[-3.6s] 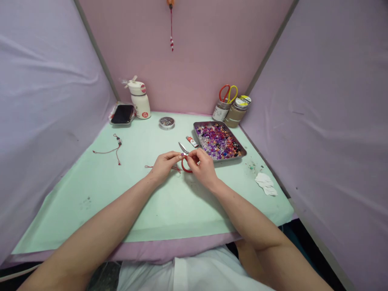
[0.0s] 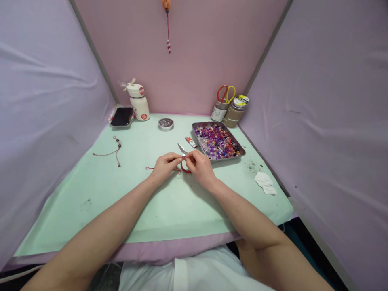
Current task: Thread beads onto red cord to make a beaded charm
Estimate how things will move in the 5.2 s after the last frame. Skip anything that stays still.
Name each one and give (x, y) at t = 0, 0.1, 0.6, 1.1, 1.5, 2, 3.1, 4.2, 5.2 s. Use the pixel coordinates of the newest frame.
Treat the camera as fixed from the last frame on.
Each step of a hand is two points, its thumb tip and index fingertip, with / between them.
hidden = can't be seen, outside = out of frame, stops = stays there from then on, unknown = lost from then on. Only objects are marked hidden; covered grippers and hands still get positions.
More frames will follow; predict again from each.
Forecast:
small purple bead: (183, 158) (183, 158) (183, 158) (183, 158) (183, 158) (183, 158) (183, 158) (173, 151) (175, 152)
left hand: (183, 159)/(184, 161) (183, 159)/(184, 162) (184, 159)/(183, 162) (183, 160)/(183, 162) (182, 160)/(184, 163) (184, 160)/(184, 161) (182, 161)/(184, 163) (175, 153)/(175, 154) (176, 154)/(177, 155)
right hand: (187, 159)/(187, 161) (187, 159)/(187, 161) (187, 159)/(186, 161) (187, 160)/(186, 161) (187, 159)/(186, 161) (188, 160)/(186, 161) (188, 161)/(186, 163) (190, 160)/(185, 158) (183, 155)/(179, 155)

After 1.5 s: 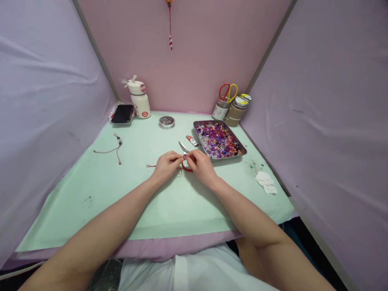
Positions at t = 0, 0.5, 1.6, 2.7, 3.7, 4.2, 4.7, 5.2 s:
small purple bead: (184, 156) (185, 157) (185, 156) (175, 149) (176, 150) (178, 153) stops
left hand: (184, 158)/(186, 161) (185, 158)/(186, 159) (184, 159)/(185, 161) (176, 151)/(176, 152) (178, 152)/(178, 153) (179, 153)/(179, 155) stops
right hand: (188, 158)/(187, 160) (189, 158)/(188, 159) (189, 159)/(188, 161) (191, 159)/(187, 157) (185, 153)/(180, 153) (187, 149)/(188, 150) (188, 149)/(189, 151) (185, 152)/(186, 152)

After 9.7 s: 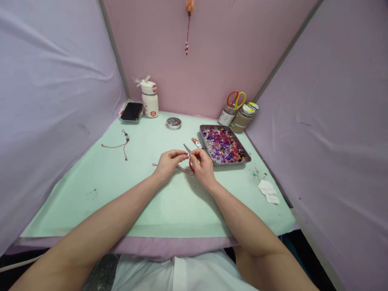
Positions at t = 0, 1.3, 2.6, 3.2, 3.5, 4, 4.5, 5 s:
left hand: (189, 156)/(187, 154) (183, 155)/(186, 157) (180, 151)/(182, 153) (187, 153)/(186, 152) (185, 151)/(185, 151) (187, 158)/(187, 162) (169, 150)/(170, 151) (152, 166)/(152, 167)
right hand: (192, 155)/(191, 156) (193, 155)/(192, 157) (191, 154)/(189, 154) (190, 155)/(190, 154) (187, 157)/(187, 156) (189, 157)/(187, 156) (199, 150)/(197, 153) (206, 147)/(204, 149)

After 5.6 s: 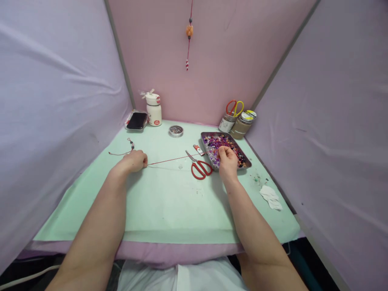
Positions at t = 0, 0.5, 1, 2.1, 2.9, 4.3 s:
red cord: (179, 158) (189, 171) (196, 163) (211, 163) (201, 181) (197, 182)
left hand: (142, 166)/(144, 167) (164, 157)/(163, 157) (198, 164)/(199, 169) (188, 167)/(189, 174) (189, 169)/(191, 174) (184, 155)/(187, 166)
right hand: (221, 146)/(219, 151) (212, 150)/(211, 153) (202, 155)/(202, 161) (255, 140)/(253, 147) (220, 149)/(214, 153) (192, 164)/(193, 167)

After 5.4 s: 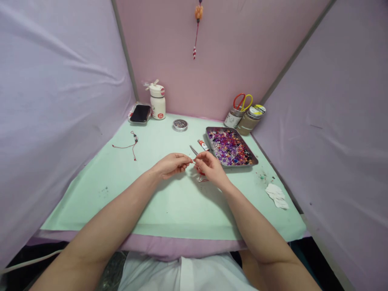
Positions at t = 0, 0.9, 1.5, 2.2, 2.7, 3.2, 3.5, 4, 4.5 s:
red cord: (201, 178) (197, 177) (196, 178) (198, 180) (198, 181) (201, 184) (201, 181) (201, 176) (198, 167)

